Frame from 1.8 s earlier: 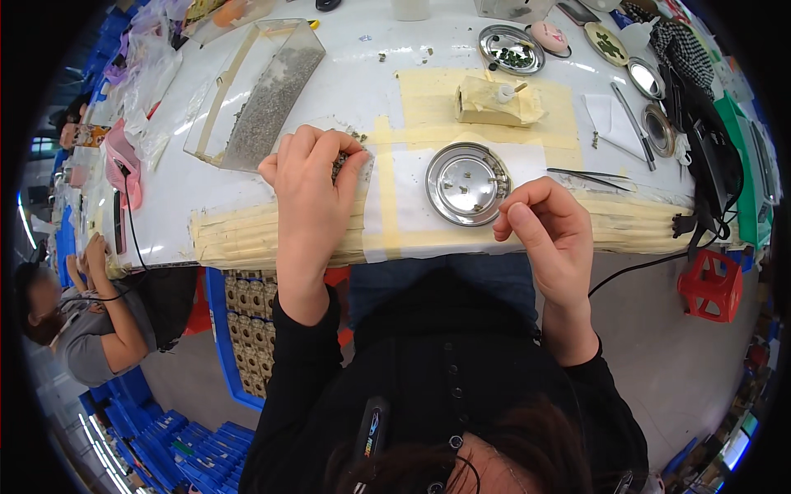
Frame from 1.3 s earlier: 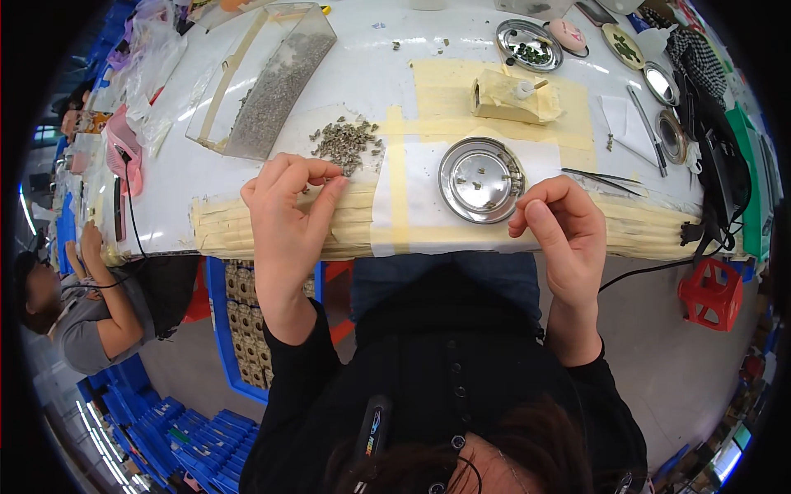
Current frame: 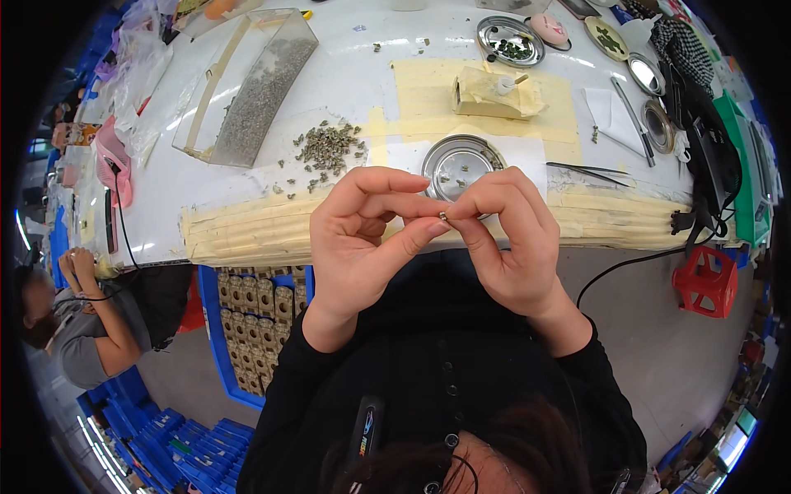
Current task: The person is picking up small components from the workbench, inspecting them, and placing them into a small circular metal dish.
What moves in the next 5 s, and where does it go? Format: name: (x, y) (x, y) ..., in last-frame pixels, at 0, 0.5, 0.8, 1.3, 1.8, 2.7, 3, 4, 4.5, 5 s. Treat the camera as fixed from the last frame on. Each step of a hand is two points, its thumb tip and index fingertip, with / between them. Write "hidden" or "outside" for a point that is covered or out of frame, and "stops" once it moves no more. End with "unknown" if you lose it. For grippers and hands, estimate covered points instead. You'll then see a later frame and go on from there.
small metal component: (442, 216) (454, 220) (460, 223) (454, 219) (459, 229) (453, 215) (458, 215) (460, 212) (466, 219) (465, 219)
left hand: (436, 230)/(415, 177) (451, 233)/(443, 211) (455, 234)/(447, 214) (444, 223)/(443, 204) (445, 230)/(451, 211) (437, 220)/(440, 207) (439, 221)/(443, 208) (447, 217)/(450, 202) (452, 226)/(456, 209) (447, 227)/(450, 210)
right hand: (452, 211)/(459, 206) (454, 215)/(465, 209) (459, 216)/(463, 212) (464, 217)/(459, 214) (463, 223)/(455, 223) (465, 218)/(458, 210) (467, 216)/(465, 208) (477, 215)/(458, 210) (475, 217)/(460, 217) (474, 217)/(468, 216)

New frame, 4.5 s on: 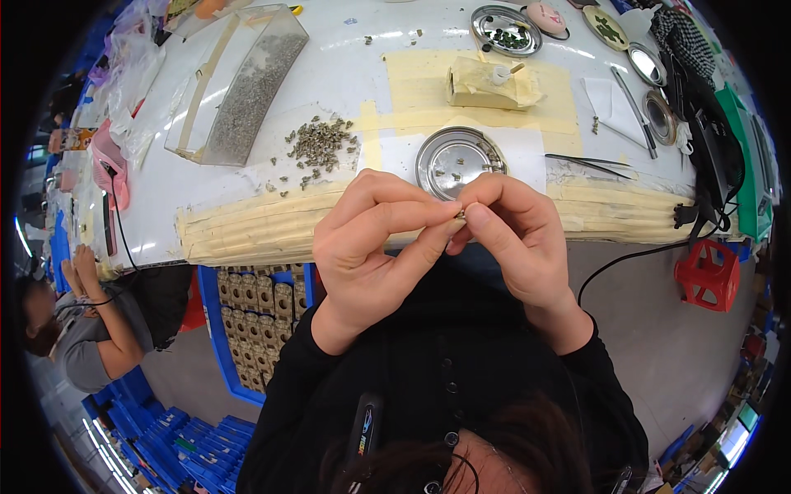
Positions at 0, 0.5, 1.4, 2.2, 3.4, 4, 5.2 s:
small metal component: (461, 215) (460, 215) (463, 217) (449, 207) (469, 226) (455, 177) (451, 181)
left hand: (447, 222)/(450, 204) (442, 223)/(444, 206) (442, 226)/(446, 211) (432, 214)/(431, 202) (455, 233)/(456, 219) (444, 192)/(441, 171) (442, 192)/(432, 176)
right hand: (470, 213)/(455, 213) (469, 213)/(464, 212) (474, 207)/(463, 210) (477, 224)/(448, 198) (474, 225)/(467, 214) (502, 193)/(498, 179) (480, 197)/(461, 176)

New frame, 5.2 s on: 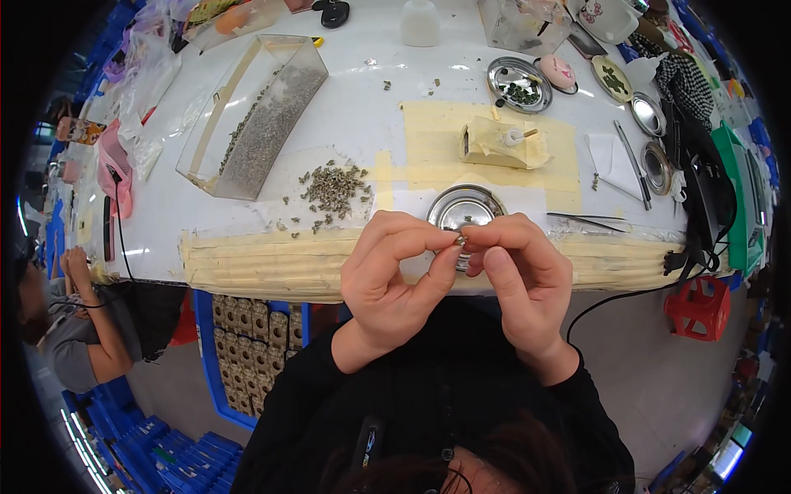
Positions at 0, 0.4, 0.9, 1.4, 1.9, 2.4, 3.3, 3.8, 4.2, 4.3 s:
small metal component: (460, 240) (464, 234) (470, 235) (474, 246) (476, 250) (485, 247) (480, 250) (476, 265) (474, 254) (473, 253)
left hand: (450, 248)/(443, 235) (452, 244)/(448, 232) (454, 243)/(454, 232) (461, 250)/(458, 241) (464, 253)/(463, 243) (473, 259)/(476, 239) (470, 260)/(470, 241) (466, 274)/(467, 262) (463, 265)/(459, 250) (461, 266)/(457, 252)
right hand: (486, 256)/(470, 236) (490, 253)/(483, 233) (487, 250)/(488, 236) (491, 251)/(482, 243) (482, 254)/(480, 247) (492, 245)/(498, 235) (483, 251)/(480, 235) (479, 266)/(478, 255) (479, 256)/(486, 245) (482, 256)/(485, 243)

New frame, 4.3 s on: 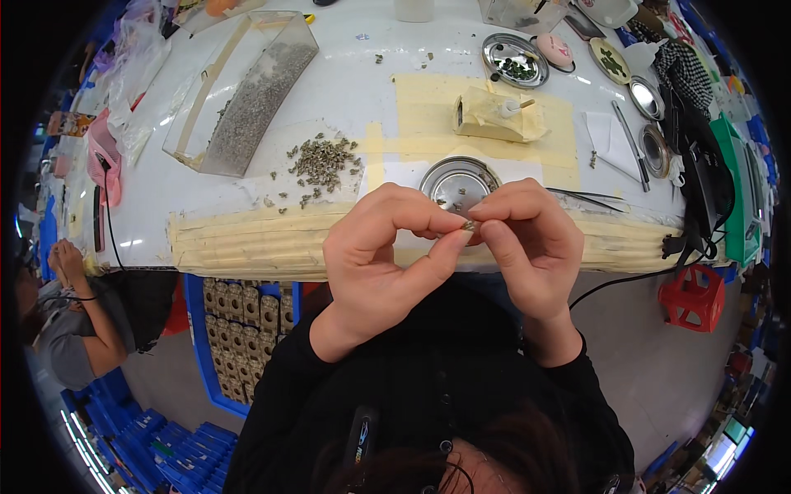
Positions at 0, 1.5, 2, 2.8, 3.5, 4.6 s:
small metal component: hidden hidden hidden (340, 141) (463, 209) (466, 218)
left hand: (456, 239)/(452, 224) (405, 185)/(407, 171) (343, 148)/(338, 140) (335, 151)/(331, 134) (446, 217)/(455, 188) (449, 226)/(451, 206)
right hand: (478, 230)/(480, 216) (519, 207)/(507, 205) (528, 207)/(515, 208) (468, 191)/(471, 183) (468, 209)/(466, 200) (474, 217)/(466, 214)

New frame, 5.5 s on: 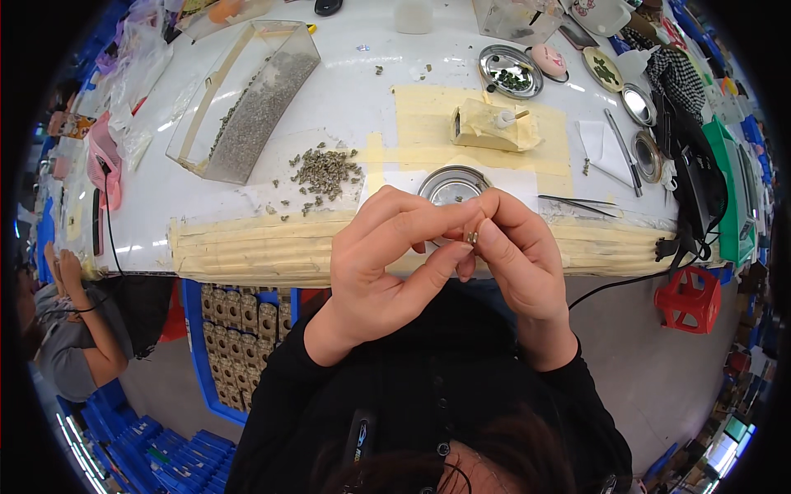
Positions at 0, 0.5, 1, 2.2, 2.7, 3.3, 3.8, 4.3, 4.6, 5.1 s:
small metal component: (472, 238) (467, 235) (463, 230) (453, 215) (439, 199) (452, 211) (453, 212) (454, 213) (456, 215) (444, 209)
glue needle with yellow handle: (519, 115) (519, 115) (519, 115) (519, 115) (521, 116) (509, 197) (505, 202) (503, 202) (521, 199) (520, 115)
left hand: (456, 249)/(463, 220) (451, 245)/(454, 219) (449, 241)/(452, 219) (442, 225)/(444, 205) (431, 213)/(433, 192) (438, 222)/(444, 199) unknown
right hand: (484, 221)/(467, 235) (476, 224)/(462, 234) (471, 227)/(460, 228) (512, 184)/(518, 177) (528, 122)/(535, 115) (540, 197)/(526, 175) (536, 202)/(521, 185) (533, 202)/(520, 185) (558, 195)/(536, 179) (530, 116)/(536, 107)

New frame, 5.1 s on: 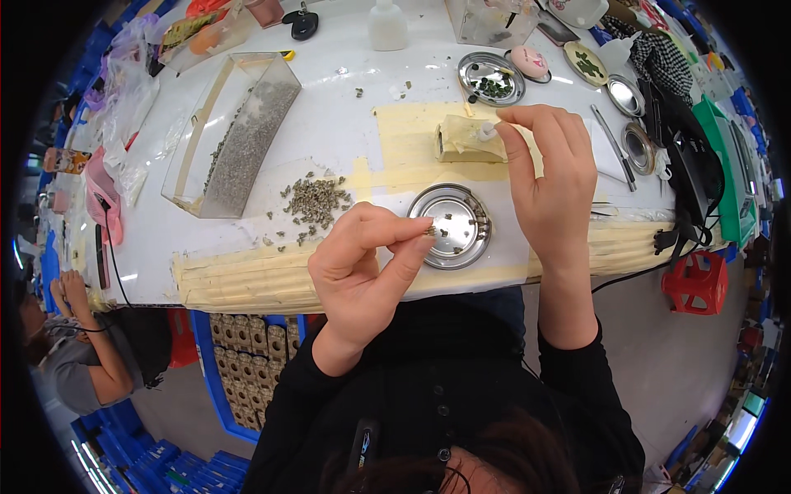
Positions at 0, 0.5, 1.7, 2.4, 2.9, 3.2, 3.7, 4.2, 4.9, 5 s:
small metal component: (430, 231) (444, 247) (448, 238) (453, 255) (457, 253) (459, 253) (465, 264) (470, 277) (468, 258) (464, 247)
left hand: (428, 245)/(425, 224) (435, 257)/(434, 236) (435, 247)/(435, 232) (444, 265)/(442, 247) (439, 263)/(445, 246) (440, 265)/(444, 251) (454, 278)/(450, 263) (455, 287)/(456, 269) (443, 266)/(454, 252) (438, 264)/(452, 247)
right hand: (510, 126)/(515, 116) (449, 242)/(445, 244) (456, 236)/(454, 233) (457, 244)/(445, 241) (463, 248)/(455, 244) (468, 255)/(464, 248) (473, 262)/(466, 256) (474, 270)/(466, 263) (470, 263)/(461, 245) (469, 257)/(466, 240)

